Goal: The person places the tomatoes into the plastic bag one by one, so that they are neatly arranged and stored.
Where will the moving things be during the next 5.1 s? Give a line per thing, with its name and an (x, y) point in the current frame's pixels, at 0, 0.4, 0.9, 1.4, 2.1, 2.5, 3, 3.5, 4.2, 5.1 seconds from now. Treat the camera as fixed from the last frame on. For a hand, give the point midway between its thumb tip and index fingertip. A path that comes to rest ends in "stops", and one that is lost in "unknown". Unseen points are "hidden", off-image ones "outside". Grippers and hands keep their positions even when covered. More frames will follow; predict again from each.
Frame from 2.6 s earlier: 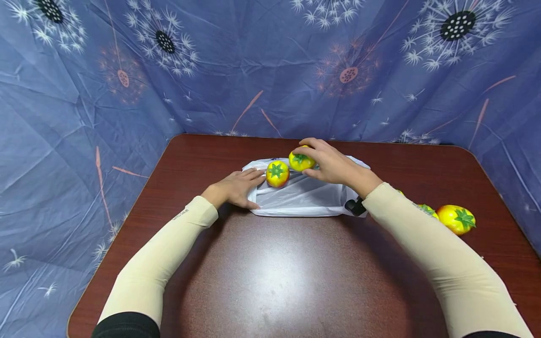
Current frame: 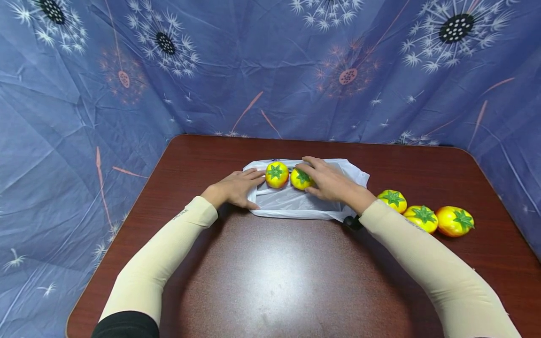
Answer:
yellow-red tomato with green top: (391, 202) (391, 202) (391, 202) (391, 202) (391, 202) (391, 202) (389, 207) (387, 206) (391, 190) (392, 172)
right hand: (306, 178) (310, 175) (336, 174) (392, 171) (400, 193) (392, 202) (388, 206) (385, 205) (394, 189) (387, 178)

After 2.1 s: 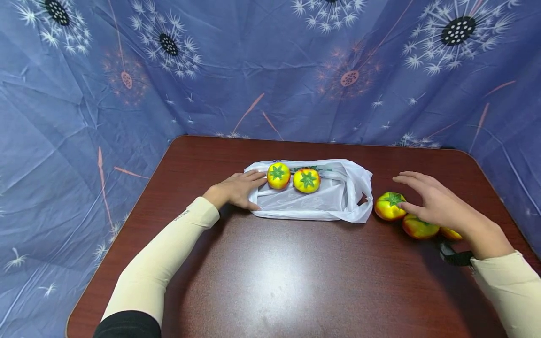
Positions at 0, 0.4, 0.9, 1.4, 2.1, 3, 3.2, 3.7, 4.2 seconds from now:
yellow-red tomato with green top: (391, 207) (391, 207) (390, 208) (389, 207) (392, 191) (393, 172) (388, 172) (364, 168) (337, 170)
right hand: (402, 195) (393, 204) (389, 208) (387, 207) (395, 191) (389, 180) (383, 178) (359, 176) (337, 177)

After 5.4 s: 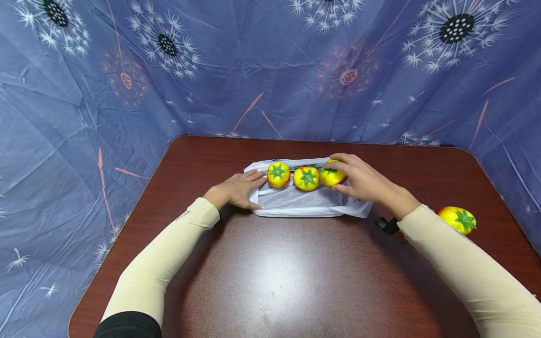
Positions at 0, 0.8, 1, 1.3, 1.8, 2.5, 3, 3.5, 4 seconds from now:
right hand: (334, 179) (337, 185) (336, 184) (335, 183) (335, 184) (336, 182) (336, 182) (351, 176) (384, 180)

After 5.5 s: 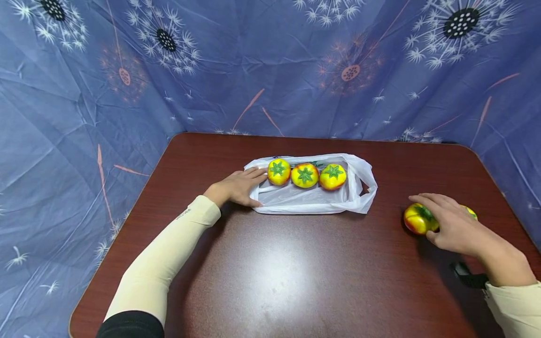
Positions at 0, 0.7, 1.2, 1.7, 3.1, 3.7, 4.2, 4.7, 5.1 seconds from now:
yellow-red tomato with green top: (421, 219) (417, 219) (414, 214) (404, 212) (400, 198) (383, 188) (360, 185) (334, 182) (313, 187)
right hand: (426, 216) (420, 219) (415, 213) (406, 211) (405, 202) (380, 192) (362, 187) (339, 188) (318, 191)

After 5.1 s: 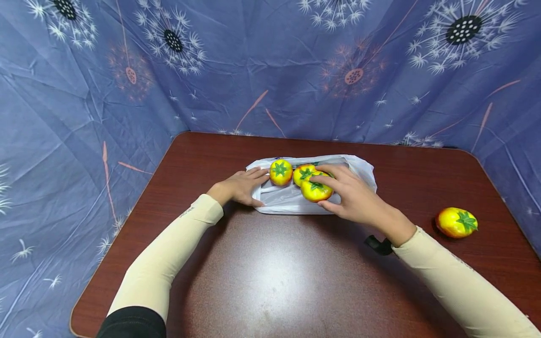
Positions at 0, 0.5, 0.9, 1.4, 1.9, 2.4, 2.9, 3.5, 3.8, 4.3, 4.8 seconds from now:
yellow-red tomato with green top: (317, 187) (297, 193) (287, 193) (287, 194) (290, 193) stops
right hand: (320, 192) (300, 195) (290, 195) (289, 197) (293, 194) (294, 196) (295, 195) stops

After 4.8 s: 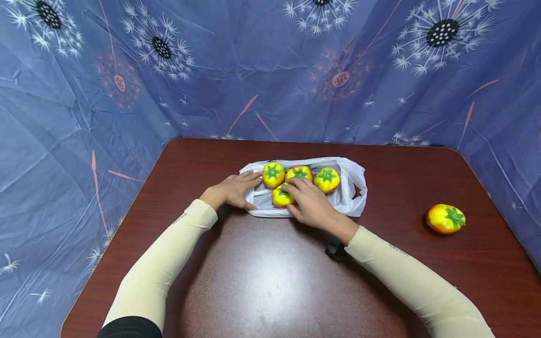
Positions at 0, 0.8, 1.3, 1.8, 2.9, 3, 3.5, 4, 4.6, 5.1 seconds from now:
yellow-red tomato with green top: (445, 219) (445, 219) (445, 219) (445, 219) (445, 219) (445, 219) (445, 218) (442, 217) (442, 213) (439, 209)
right hand: (289, 196) (301, 195) (328, 185) (376, 178) (443, 203) (444, 205) (449, 217) (446, 217) (445, 212) (441, 208)

